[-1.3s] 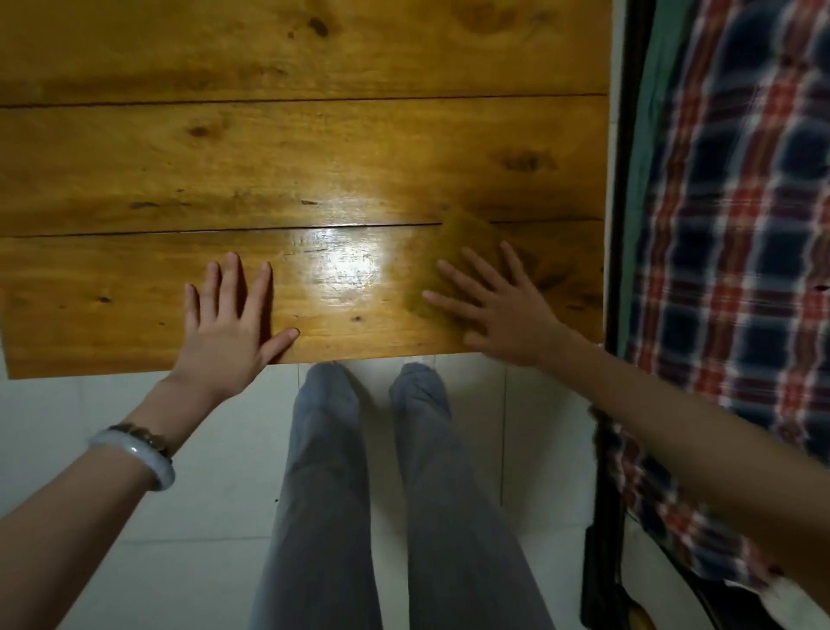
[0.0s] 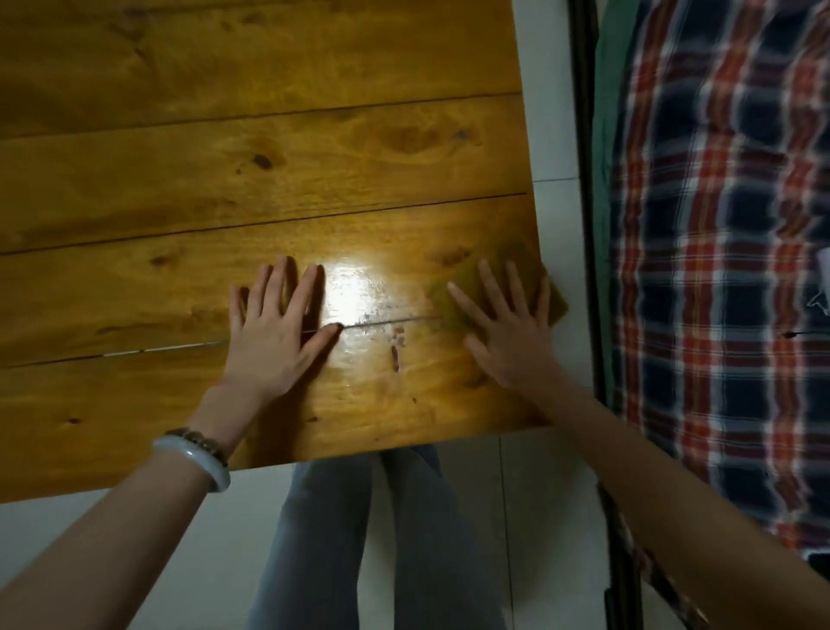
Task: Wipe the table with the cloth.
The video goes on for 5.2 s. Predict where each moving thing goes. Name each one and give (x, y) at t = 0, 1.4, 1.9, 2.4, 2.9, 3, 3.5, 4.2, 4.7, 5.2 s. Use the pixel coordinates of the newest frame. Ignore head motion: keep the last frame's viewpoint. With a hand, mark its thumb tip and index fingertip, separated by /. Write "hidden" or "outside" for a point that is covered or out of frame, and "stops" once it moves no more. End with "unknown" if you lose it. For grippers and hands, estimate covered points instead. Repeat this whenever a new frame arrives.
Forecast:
yellow mesh cloth: (503, 299) (428, 107) (468, 105) (371, 139) (277, 85) (320, 94) (316, 56) outside outside outside
left hand: (337, 320)/(311, 263) (295, 225)/(266, 143) (297, 225)/(272, 155) (294, 222)/(269, 150) (293, 237)/(271, 166) (292, 235)/(271, 163) (266, 184)/(223, 112) (267, 177)/(218, 66) (243, 173)/(203, 81) (117, 172)/(38, 67)
right hand: (461, 333)/(455, 281) (384, 119)/(397, 71) (430, 127)/(430, 77) (361, 198)/(331, 150) (261, 143)/(234, 107) (328, 153)/(290, 121) (315, 121)/(288, 86) (364, 34)/outside (200, 58)/(177, 18) outside

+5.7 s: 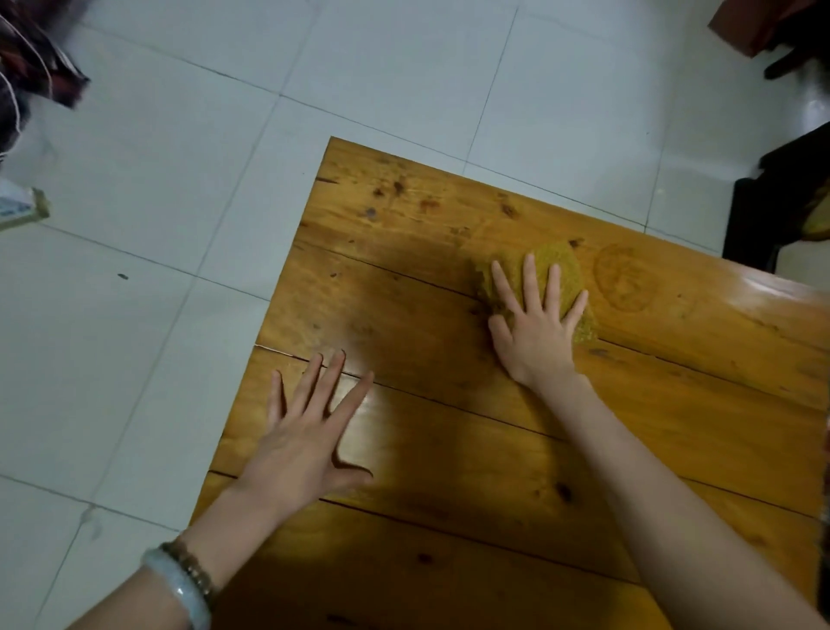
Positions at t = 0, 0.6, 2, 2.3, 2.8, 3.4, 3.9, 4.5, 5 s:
yellow mesh cloth: (537, 296) (342, 209) (305, 370) (314, 443) (556, 505) (365, 441) (403, 536) (396, 510) (459, 537)
left hand: (375, 485)/(366, 374) (326, 502)/(312, 394) (297, 598)/(288, 499) outside/(291, 530) outside/(298, 542) outside/(285, 560) outside/(259, 585) outside/(258, 584) outside/(262, 584)
right hand: (492, 309)/(497, 263) (290, 230)/(292, 184) (254, 413)/(261, 352) (288, 508)/(270, 453) (523, 546)/(522, 478) (311, 475)/(323, 415) (383, 603)/(368, 533) (340, 542)/(365, 475) (430, 596)/(420, 530)

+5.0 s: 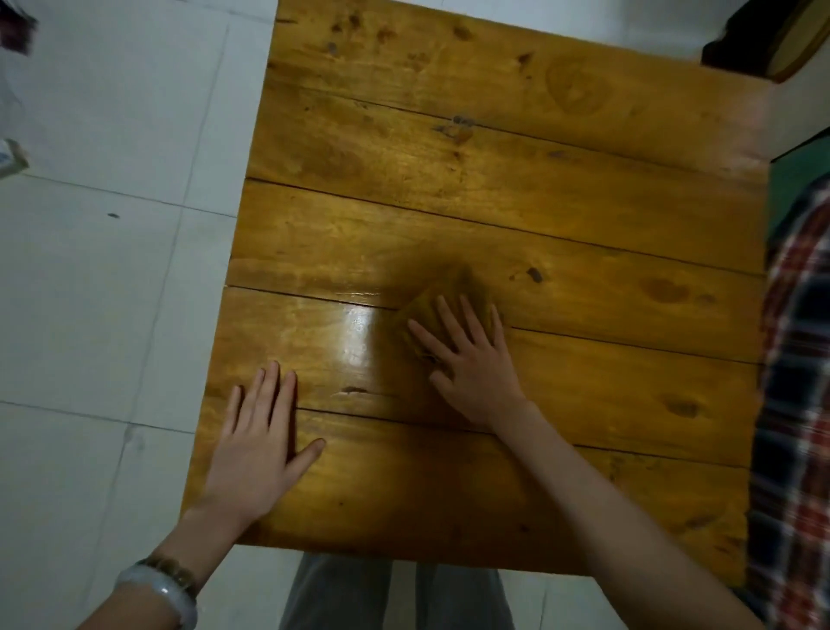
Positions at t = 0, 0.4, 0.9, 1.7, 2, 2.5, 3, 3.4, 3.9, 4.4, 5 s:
yellow mesh cloth: (449, 318) (615, 324) (497, 261) (511, 302) (572, 346) (521, 315) (518, 319) (521, 320) (525, 340) (539, 322) (709, 173)
left hand: (324, 437)/(287, 373) (441, 398)/(414, 324) (455, 397)/(427, 316) (455, 399)/(425, 317) (456, 400)/(425, 318) (457, 398)/(426, 317) (483, 329)/(460, 331) (491, 353)/(482, 367) (488, 323)/(451, 322) (505, 321)/(501, 324) (667, 169)/(678, 147)
right hand: (430, 367)/(415, 319) (575, 353)/(581, 306) (455, 292)/(457, 246) (474, 333)/(472, 285) (556, 398)/(537, 349) (461, 329)/(484, 278) (558, 331)/(569, 309) (561, 346)/(580, 356) (566, 329)/(576, 332) (573, 318)/(579, 316) (752, 171)/(755, 163)

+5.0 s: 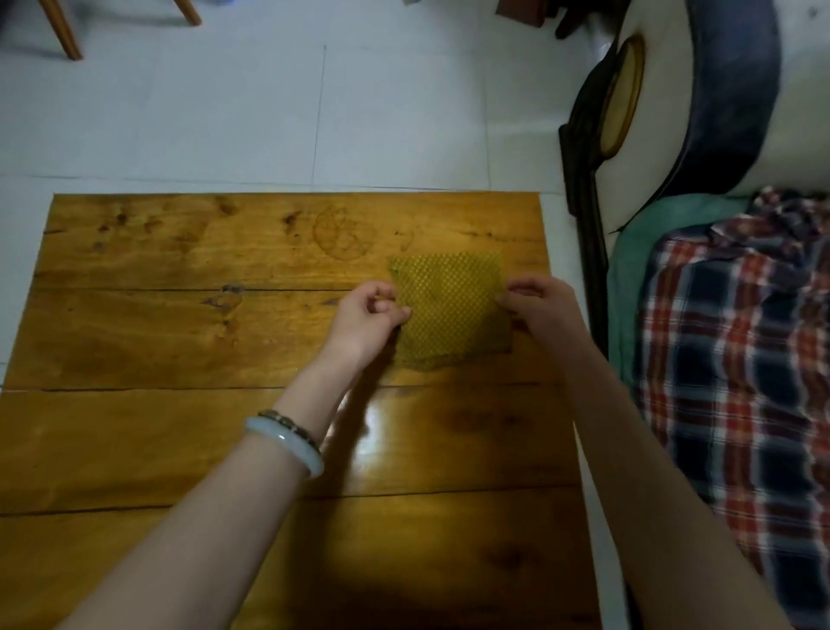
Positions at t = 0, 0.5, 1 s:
yellow mesh cloth: (450, 309) (494, 234) (494, 236)
left hand: (407, 313)/(401, 297) (450, 237)/(447, 210) (490, 244)/(473, 208)
right hand: (495, 298)/(497, 290) (533, 229)/(536, 219) (504, 245)/(512, 211)

